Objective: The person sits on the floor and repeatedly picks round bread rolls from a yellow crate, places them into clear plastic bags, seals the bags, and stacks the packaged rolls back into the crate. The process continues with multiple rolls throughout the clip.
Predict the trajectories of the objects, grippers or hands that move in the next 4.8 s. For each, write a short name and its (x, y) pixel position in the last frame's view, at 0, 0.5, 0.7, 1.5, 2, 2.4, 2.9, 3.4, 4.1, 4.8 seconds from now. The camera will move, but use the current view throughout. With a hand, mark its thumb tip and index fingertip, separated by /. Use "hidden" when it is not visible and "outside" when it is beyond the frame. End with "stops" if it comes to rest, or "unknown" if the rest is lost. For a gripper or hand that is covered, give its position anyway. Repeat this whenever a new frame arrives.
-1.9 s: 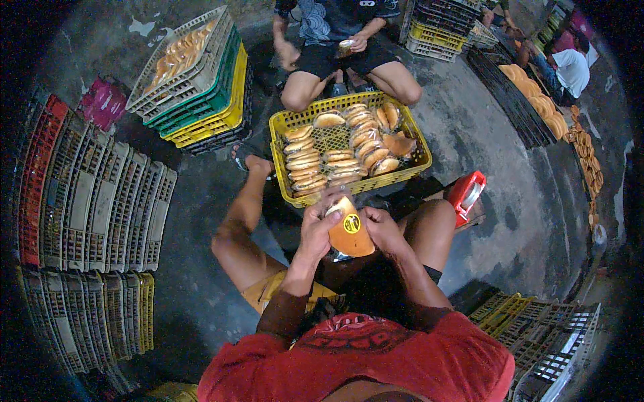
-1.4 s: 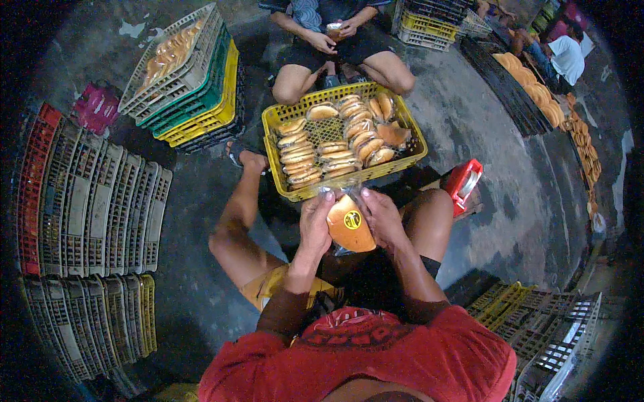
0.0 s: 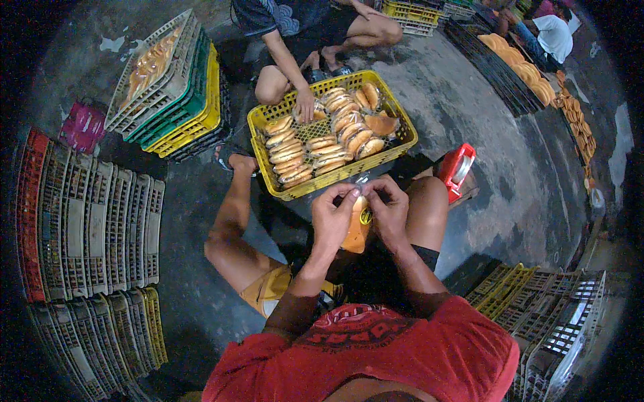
bagged bread roll with yellow sticker: (357, 223) (381, 205) (383, 202) (396, 206) (383, 196) (327, 122) hidden hidden hidden hidden
red tape dispenser: (456, 171) (456, 171) (456, 171) (456, 171) (456, 171) (456, 171) (456, 171) (456, 175) (472, 218) (472, 218)
low wooden stool: (465, 190) (465, 190) (465, 190) (465, 190) (465, 190) (465, 190) (470, 192) (462, 195) (459, 231) (458, 241)
left hand: (353, 192)/(353, 189) (376, 184)/(372, 184) (379, 190)/(372, 179) (390, 197)/(389, 186) (375, 179)/(377, 174) (361, 236)/(362, 230) (338, 226)/(338, 217) (346, 241)/(345, 233) (356, 237)/(357, 229) (355, 250)/(353, 245)
right hand: (364, 191)/(366, 188) (382, 185)/(385, 190) (446, 174)/(445, 176) (405, 206)/(405, 195) (419, 187)/(424, 191) (479, 183)/(478, 182) (438, 190)/(457, 185) (464, 186)/(454, 184) (443, 239)/(441, 242) (485, 240)/(483, 239)

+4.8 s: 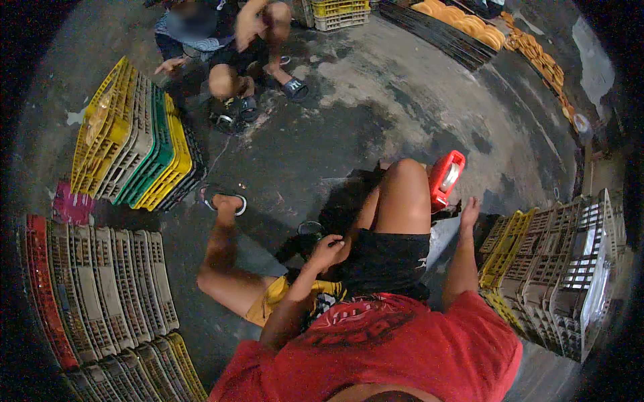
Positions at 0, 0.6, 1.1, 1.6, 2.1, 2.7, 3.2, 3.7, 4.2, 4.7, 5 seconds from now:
red tape dispenser: (446, 179) (446, 179) (454, 189) (444, 187) (441, 182) (441, 186) (429, 177) (434, 179) stops
low wooden stool: (444, 205) (419, 168) (432, 173) (421, 181) stops
stack of grey, black and yellow crates of rolls: (339, 13) (339, 13) (339, 13) (339, 13) (339, 13) (339, 13) (294, 90) (286, 82) (296, 81) (282, 88) (277, 104)
bagged bread roll with yellow sticker: hidden hidden hidden hidden hidden hidden hidden (205, 107) (205, 107) (205, 107) (176, 127)
left hand: (342, 243)/(340, 239) (383, 160)/(386, 160) (397, 166)/(397, 162) (361, 170)/(361, 164) (375, 184)/(376, 178) (333, 117)/(334, 111) (248, 90)/(242, 74) (242, 103)/(233, 91) (217, 136)/(201, 138) (168, 142)/(162, 143) (163, 129)/(168, 129)
right hand: (471, 196)/(469, 195) (453, 206)/(446, 215) (455, 217)/(443, 223) (463, 202)/(473, 199) (454, 153)/(446, 153) (464, 191)/(466, 184) (416, 205)/(435, 192) (429, 205)/(445, 192) (425, 42)/(410, 40) (421, 66)/(414, 61) (311, 153)/(305, 150)

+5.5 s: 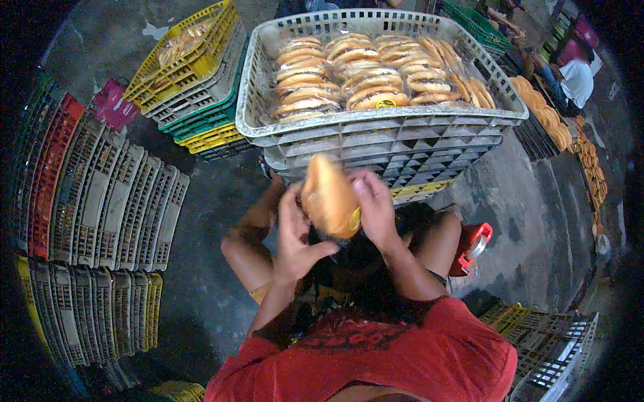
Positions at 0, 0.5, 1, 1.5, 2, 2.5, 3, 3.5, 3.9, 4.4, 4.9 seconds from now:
bagged bread roll with yellow sticker: (330, 197) (362, 228) (369, 253) (384, 260) (392, 247) (408, 247) (411, 246) (407, 247) (394, 237) (433, 77) (300, 109)
bagged bread roll with yellow sticker: (308, 111) (308, 111) (308, 111) (308, 111) (308, 111) (308, 111) (308, 111) (308, 111) (308, 111) (308, 111) (296, 93)
left hand: (336, 231)/(313, 190) (358, 217)/(355, 197) (365, 230)/(370, 223) (376, 220)/(382, 215) (394, 220)/(392, 216) (411, 232)/(410, 226) (414, 236)/(415, 222) (411, 239)/(414, 226) (400, 238)/(393, 211) (295, 107)/(283, 93) (269, 107)/(270, 100)
right hand: (356, 182)/(347, 180) (381, 205)/(376, 207) (377, 232)/(375, 242) (391, 229)/(389, 232) (407, 231)/(407, 228) (417, 235)/(416, 235) (464, 264)/(458, 267) (418, 250)/(420, 241) (402, 233)/(416, 221) (426, 114)/(458, 63) (313, 103)/(311, 96)

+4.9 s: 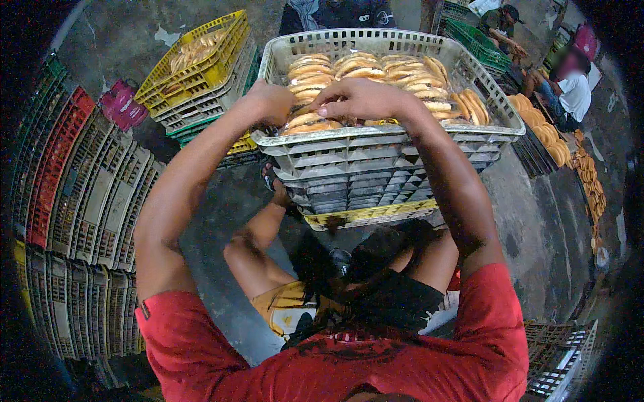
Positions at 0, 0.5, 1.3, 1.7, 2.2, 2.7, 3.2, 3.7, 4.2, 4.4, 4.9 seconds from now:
bagged bread roll with yellow sticker: (305, 109) (300, 103) (354, 214) (373, 239) (375, 255) (402, 259) (425, 256) (421, 258) (413, 256) (406, 250) (428, 117)
left hand: (279, 120)/(280, 114) (300, 81)/(299, 86) (364, 220)/(349, 189) (368, 225)/(365, 211) (376, 236)/(375, 218) (410, 232)/(408, 228) (429, 241)/(426, 237) (423, 247)/(427, 233) (413, 246)/(416, 231) (407, 233)/(402, 213) (336, 105)/(331, 83)
right hand: (323, 118)/(320, 111) (328, 128)/(321, 118) (371, 197)/(370, 185) (392, 208)/(388, 215) (387, 232)/(385, 229) (421, 233)/(424, 234) (434, 242)/(436, 245) (460, 282)/(456, 284) (429, 253)/(435, 243) (411, 255)/(420, 241) (414, 157)/(440, 107)

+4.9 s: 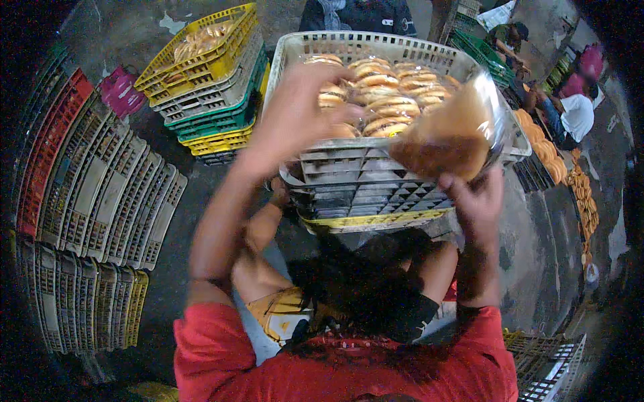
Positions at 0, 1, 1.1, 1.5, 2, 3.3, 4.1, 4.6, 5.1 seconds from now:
bagged bread roll with yellow sticker: (448, 136) (333, 121) (325, 121) stops
bagged bread roll with yellow sticker: (328, 119) (330, 148) (369, 189) (368, 246) (371, 255) (411, 257) (416, 264) (407, 267) (384, 202)
left hand: (353, 113)/(348, 89) (292, 204)/(280, 164) (312, 243)/(319, 189) (366, 237)/(360, 218) (362, 231)/(366, 225) (410, 241)/(409, 229) (416, 254)/(416, 242) (410, 253)/(411, 243) (393, 213)/(375, 185)
right hand: (433, 176)/(459, 126) (368, 135)/(347, 117) (391, 180)/(378, 165) (389, 229)/(388, 228) (391, 229)/(385, 241) (419, 246)/(419, 242) (450, 296)/(448, 297) (416, 268)/(423, 255) (405, 234)/(437, 200)

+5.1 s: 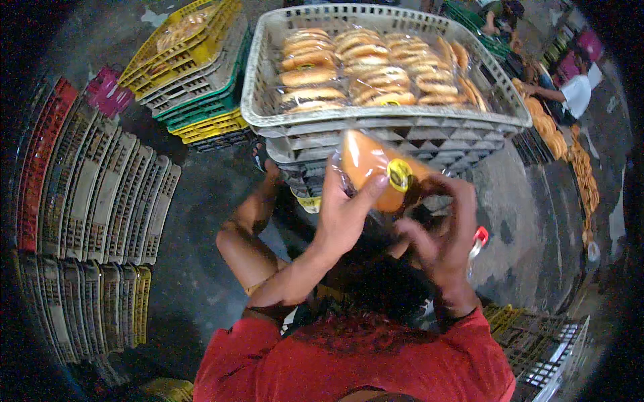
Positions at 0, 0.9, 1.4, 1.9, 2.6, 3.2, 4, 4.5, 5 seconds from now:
bagged bread roll with yellow sticker: (380, 173) (309, 89) (310, 85) stops
bagged bread roll with chocolate filling: (308, 77) (285, 20) (352, 95) (369, 231) (370, 243) (375, 236) (396, 238) (397, 240) (403, 237)
left hand: (391, 184)/(371, 156) outside (233, 128)/(246, 97) (347, 229)/(354, 195) (364, 204)/(369, 204) (375, 210)/(373, 210) (403, 223)/(401, 211) (400, 228)/(402, 213) (404, 229)/(402, 206)
right hand: (405, 206)/(438, 170) (310, 89)/(304, 74) (359, 119)/(336, 80) (383, 191)/(376, 206) (381, 216)/(378, 217) (384, 217)/(385, 211) (463, 259)/(457, 264) (438, 260)/(436, 257) (405, 243)/(415, 226)

